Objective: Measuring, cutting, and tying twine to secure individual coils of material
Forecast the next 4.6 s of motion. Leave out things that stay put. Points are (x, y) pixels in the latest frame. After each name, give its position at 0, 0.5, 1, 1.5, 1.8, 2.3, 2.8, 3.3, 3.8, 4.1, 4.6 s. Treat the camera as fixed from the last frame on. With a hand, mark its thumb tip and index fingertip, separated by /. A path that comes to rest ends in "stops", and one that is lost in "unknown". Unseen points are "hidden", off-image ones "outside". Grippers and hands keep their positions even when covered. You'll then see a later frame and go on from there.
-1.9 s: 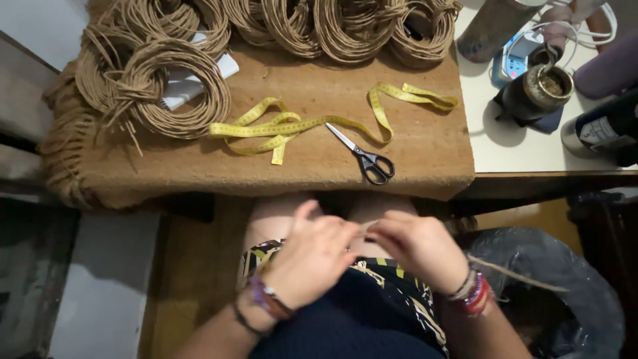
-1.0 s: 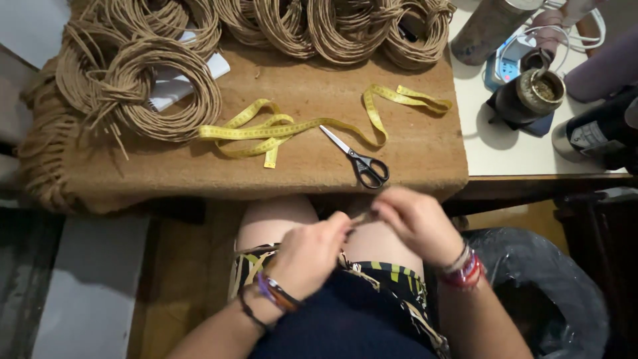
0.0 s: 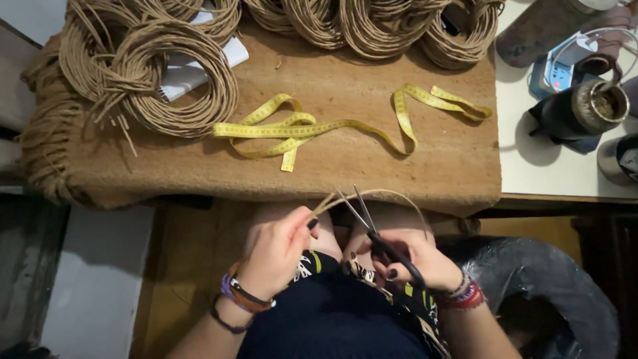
black-handled scissors: (377, 239) (377, 253) (390, 173) stops
bunch of brown twine strands: (327, 202) (356, 242) (332, 217) (351, 205) (340, 211) (339, 213) (376, 243) (362, 221) (383, 264) (357, 221) (381, 254)
left hand: (307, 229)/(314, 235) (342, 266)/(335, 286) (326, 235)/(324, 257) (320, 212)/(335, 225) (333, 207)/(352, 203) (333, 197)/(347, 196) (388, 269)/(393, 222) (274, 221)/(283, 219) (390, 288)/(383, 250) (255, 218)/(257, 217) (380, 268)/(378, 250)
right hand: (387, 274)/(358, 252) (378, 279)/(364, 272) (396, 210)/(400, 174) (376, 230)/(367, 236) (358, 242)/(357, 242) (359, 248)/(333, 247) (377, 249)/(366, 242) (457, 238)/(439, 223) (383, 266)/(388, 266) (456, 248)/(462, 255) (385, 264)/(383, 261)

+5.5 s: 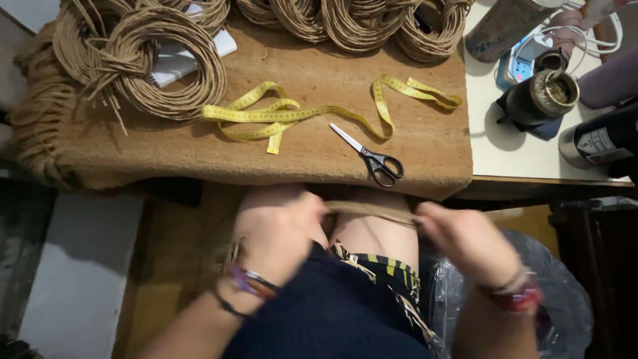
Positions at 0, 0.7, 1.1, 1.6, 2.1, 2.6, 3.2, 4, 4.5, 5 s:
bunch of brown twine strands: (367, 209) (363, 200) (359, 215) (342, 197) (370, 206) (370, 232) (357, 218) (374, 232) (362, 232) (345, 185)
left hand: (313, 216)/(315, 216) (293, 210)/(303, 203) (303, 240)/(304, 188) (247, 188)/(240, 200) (316, 214)/(320, 217) (368, 254)/(375, 195) (333, 237)/(339, 184) (364, 232)/(360, 234) (358, 246)/(362, 195) (269, 195)/(263, 203)
right hand: (422, 224)/(422, 227) (431, 223)/(434, 228) (409, 235)/(417, 236) (453, 226)/(460, 235) (412, 219)/(415, 226) (372, 235)/(370, 229) (401, 229)/(411, 233) (384, 232)/(392, 234) (375, 235)/(388, 236) (435, 220)/(440, 225)

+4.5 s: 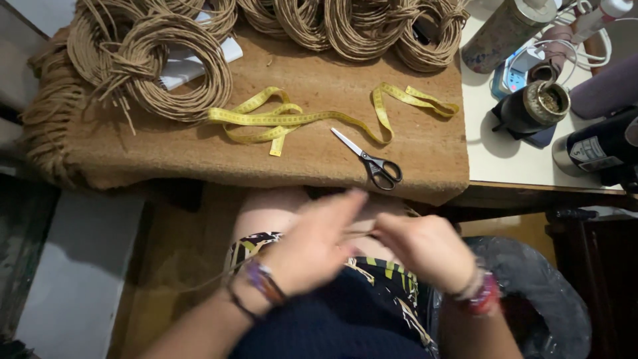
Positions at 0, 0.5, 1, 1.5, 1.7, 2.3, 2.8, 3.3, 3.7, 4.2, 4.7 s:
bunch of brown twine strands: (361, 233) (345, 188) (351, 196) (362, 209) (346, 195) (345, 196) (357, 206) (362, 217) (355, 234) (353, 230) (313, 186)
left hand: (357, 247)/(362, 197) (270, 198)/(264, 205) (263, 191)/(252, 199) (304, 214)/(309, 211) (255, 197)/(246, 205) (270, 198)/(263, 205) (294, 212)/(291, 215) (320, 226)/(325, 225) (353, 247)/(356, 219) (357, 237)/(349, 231) (292, 201)/(299, 212)
right hand: (374, 237)/(386, 238) (433, 223)/(437, 227) (443, 221)/(451, 230) (418, 226)/(420, 229) (436, 221)/(445, 228) (427, 217)/(429, 220) (420, 220)/(423, 222) (401, 223)/(405, 228) (351, 249)/(358, 232) (355, 232)/(368, 233) (383, 187)/(385, 164)

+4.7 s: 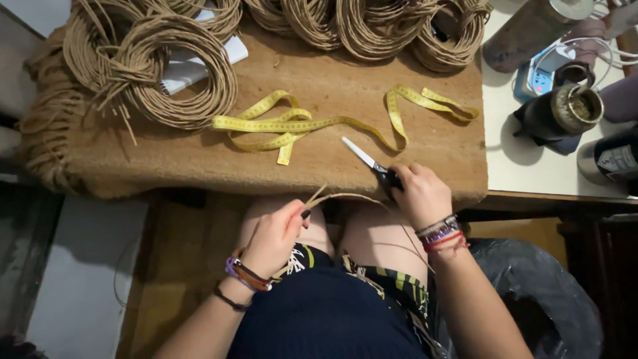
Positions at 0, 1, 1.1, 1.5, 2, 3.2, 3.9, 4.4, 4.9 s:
black-handled scissors: (379, 170) (366, 227) (383, 223) (375, 165) stops
bunch of brown twine strands: (321, 198) (335, 215) (336, 210) (346, 199) (329, 204) (368, 235) (370, 249) (339, 212) (352, 211)
left hand: (299, 215)/(307, 226) (326, 232)/(343, 230) (325, 230)/(332, 242) (317, 219)/(338, 194) (323, 190)/(336, 189) (334, 245)/(336, 238) (360, 248)/(345, 252) (265, 227)/(271, 189) (288, 203)/(273, 205)
right hand: (394, 194)/(396, 171) (369, 243)/(370, 253) (367, 235)/(366, 212) (376, 197)/(365, 189) (348, 234)/(343, 232) (398, 237)/(402, 251) (387, 253)/(393, 257) (433, 247)/(443, 253) (433, 250)/(439, 258)

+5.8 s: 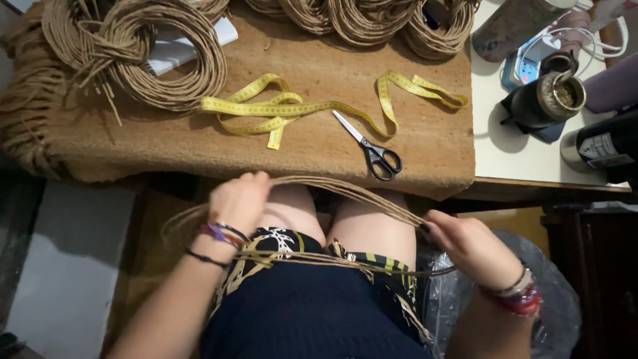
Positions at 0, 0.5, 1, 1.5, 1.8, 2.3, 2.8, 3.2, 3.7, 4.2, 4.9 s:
bunch of brown twine strands: (344, 189) (358, 199) (366, 227) (365, 219) (369, 212) (373, 223) (349, 189) (379, 219) (377, 228) (351, 195) (363, 219)
left hand: (263, 189)/(260, 191) (293, 192)/(282, 195) (347, 230)/(344, 228) (335, 229)/(355, 197) (341, 212)/(331, 216) (357, 242)/(367, 207) (266, 187)/(253, 191) (352, 224)/(356, 224) (373, 244)/(373, 227) (274, 200)/(272, 202) (347, 227)/(350, 201)
right hand: (429, 228)/(424, 227) (439, 228)/(438, 237) (392, 231)/(380, 231) (400, 232)/(402, 233) (413, 222)/(427, 243) (399, 230)/(401, 231) (447, 226)/(457, 239) (407, 228)/(410, 236) (387, 234)/(391, 233) (429, 228)/(420, 222) (397, 227)/(392, 229)

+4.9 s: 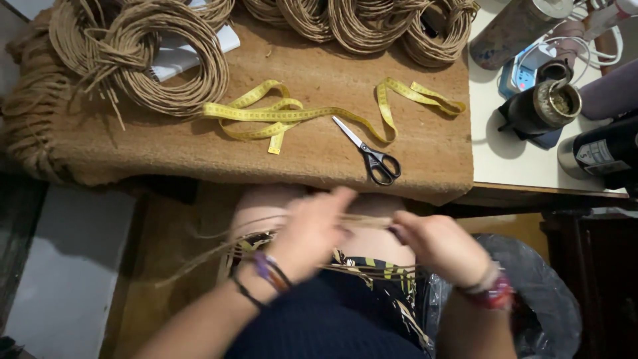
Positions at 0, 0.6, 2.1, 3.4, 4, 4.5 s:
bunch of brown twine strands: (364, 221) (346, 194) (377, 232) (377, 227) (367, 230) (341, 224)
left hand: (348, 229)/(350, 203) (273, 195)/(268, 195) (377, 235)/(364, 231) (364, 232)/(354, 233) (344, 233)/(346, 230) (324, 222)/(323, 204)
right hand: (398, 230)/(393, 231) (423, 223)/(416, 223) (381, 233)/(389, 238) (401, 229)/(405, 234) (385, 232)/(378, 234) (375, 230)/(369, 227)

